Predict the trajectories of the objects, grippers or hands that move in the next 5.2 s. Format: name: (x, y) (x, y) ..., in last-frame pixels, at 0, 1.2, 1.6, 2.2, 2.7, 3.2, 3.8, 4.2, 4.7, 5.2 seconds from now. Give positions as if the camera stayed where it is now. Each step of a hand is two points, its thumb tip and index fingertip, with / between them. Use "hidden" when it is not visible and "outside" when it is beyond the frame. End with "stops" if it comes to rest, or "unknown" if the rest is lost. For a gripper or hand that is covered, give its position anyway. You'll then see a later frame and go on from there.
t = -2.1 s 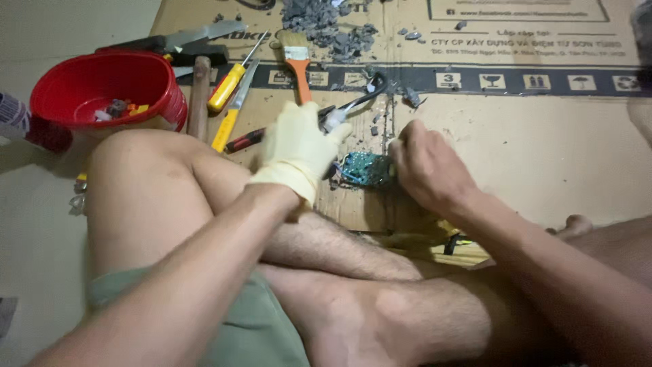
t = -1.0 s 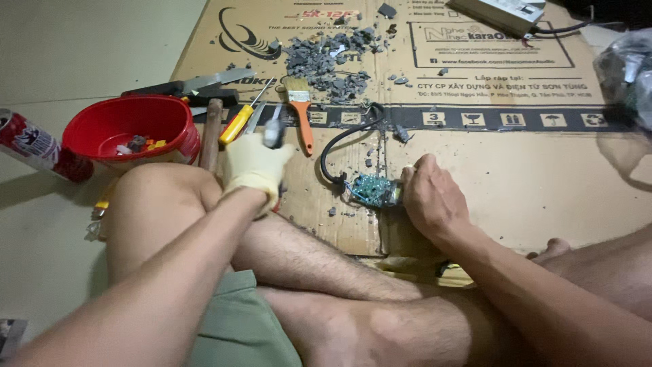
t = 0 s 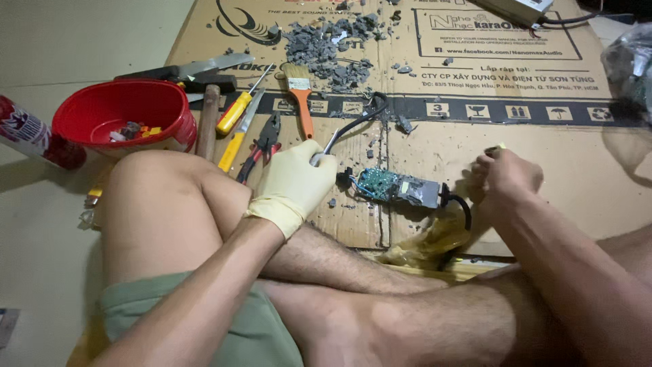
green circuit board with gray potting and black cables: (397, 189) (390, 188) (391, 185) (389, 198) (384, 199) (403, 193) (390, 199) (375, 197) (384, 198) (384, 198)
small screwdriver with a clear handle: (323, 154) (348, 182) (371, 188) (367, 195) hidden hidden hidden (381, 198) stops
small yellow transformer: (495, 152) (530, 154) stops
left hand: (322, 162)/(321, 172) (347, 188)/(353, 175) (370, 189)/(374, 182) (359, 190)/(367, 190) (368, 179)/(359, 188) (379, 188)/(382, 196) (391, 207)/(387, 219) (382, 211)/(378, 220) (383, 211)/(382, 220) (385, 209)/(383, 217)
right hand: (491, 158)/(481, 155) (404, 213)/(433, 174) (404, 204)/(424, 170) (404, 205)/(408, 171) (400, 210)/(401, 174) (397, 212)/(399, 177) (397, 209)/(399, 177) (383, 184)/(388, 179) (412, 124)/(405, 140) (395, 136)/(404, 98)

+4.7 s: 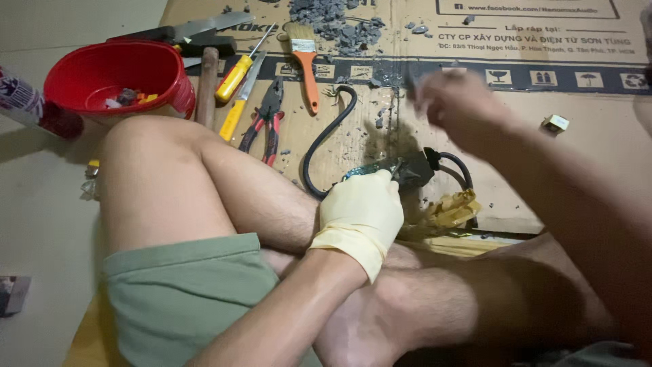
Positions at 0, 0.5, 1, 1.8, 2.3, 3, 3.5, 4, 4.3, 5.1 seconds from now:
green circuit board with gray potting and black cables: (392, 171) (392, 171) (398, 170) (402, 157) (406, 158) (399, 166) (407, 147) (421, 140) (417, 139) (390, 160)
small screwdriver with a clear handle: (394, 175) (395, 173) (392, 168) (386, 161) (391, 164) hidden hidden hidden hidden (375, 161)
left hand: (392, 184)/(390, 194) (394, 182)/(392, 191) (375, 168)/(381, 181) (376, 163)/(387, 157) (371, 169)/(374, 191) (382, 200)/(366, 190) (350, 151)/(364, 149) (393, 194)/(387, 201) (363, 185)/(361, 190) (367, 159)/(367, 170)
right hand: (428, 90)/(418, 108) (407, 105)/(419, 62) (420, 173)/(421, 150) (431, 175)/(443, 155) (440, 170)/(450, 156) (419, 187)/(427, 158) (437, 144)/(447, 144) (414, 144)/(447, 135) (398, 176)/(440, 123) (409, 199)/(401, 141)

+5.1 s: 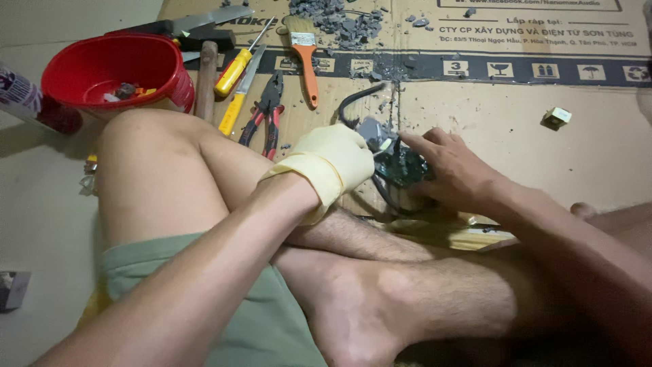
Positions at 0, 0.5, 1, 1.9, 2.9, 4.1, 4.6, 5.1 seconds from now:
left hand: (367, 151)/(367, 163) (376, 151)/(373, 161) (377, 155)/(369, 161) (368, 167)/(368, 175) (369, 177)/(367, 181) (388, 142)/(386, 151) (383, 140)/(383, 151) (381, 143)/(379, 152)
right hand: (409, 193)/(401, 134) (402, 181)/(413, 153) (401, 181)/(412, 152) (403, 179)/(412, 151) stops

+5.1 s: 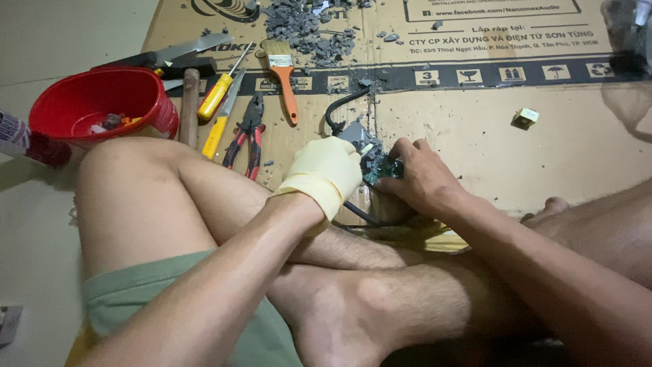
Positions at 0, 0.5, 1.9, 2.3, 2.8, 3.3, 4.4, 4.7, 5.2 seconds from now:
left hand: (356, 154)/(356, 162) (363, 154)/(362, 163) (362, 159)/(360, 174) (347, 182)/(342, 180) (352, 192)/(346, 181) (351, 193)/(345, 178) (354, 177)/(346, 181) (351, 173)/(351, 188) (341, 172)/(339, 179)
right hand: (379, 184)/(393, 158) (377, 183)/(393, 157) (377, 158)/(381, 135) (379, 145)/(378, 135) (376, 148)/(380, 144) (377, 150)/(380, 143) (405, 154)/(403, 147) (409, 118)/(419, 95) (374, 185)/(389, 150)

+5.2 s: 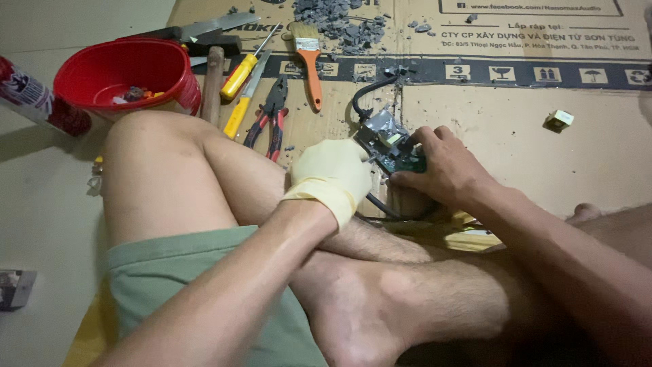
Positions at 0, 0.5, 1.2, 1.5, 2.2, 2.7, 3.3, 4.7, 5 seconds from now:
left hand: (365, 160)/(362, 166) (361, 165)/(363, 171) (364, 170)/(368, 175) (371, 170)/(372, 177) (362, 154)/(373, 157) (362, 167)/(367, 175) (367, 163)/(372, 171) (366, 162)/(368, 167) (356, 157)/(363, 162)

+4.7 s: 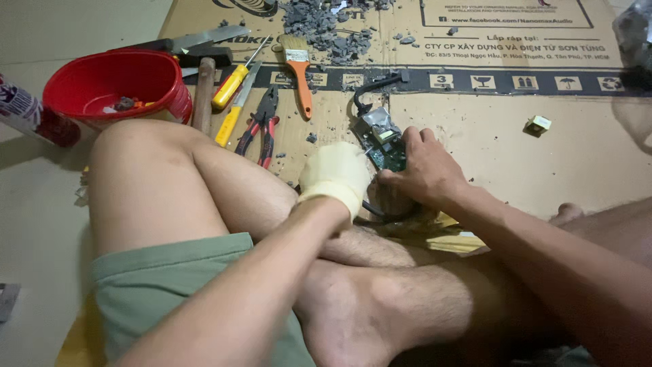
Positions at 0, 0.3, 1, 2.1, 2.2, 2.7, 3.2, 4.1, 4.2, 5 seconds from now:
green circuit board with gray potting and black cables: (384, 141) (384, 141) (374, 161) (373, 155) (372, 155) (373, 159) stops
left hand: (358, 168)/(360, 173) (348, 163)/(355, 169) (354, 160)/(354, 172) (358, 158)/(366, 165) (358, 160)/(364, 167) (353, 159)/(360, 169) (352, 159)/(359, 171) (354, 159)/(358, 170) (353, 161)/(357, 172) (386, 126)/(365, 133)
right hand: (382, 174)/(405, 144) (384, 173)/(404, 144) (382, 147)/(382, 144) (371, 186)/(391, 156) (371, 173)/(390, 157) (382, 146)/(381, 144) (386, 140)/(384, 141) (389, 133)/(391, 134) (390, 115)/(400, 108) (368, 185)/(398, 159)

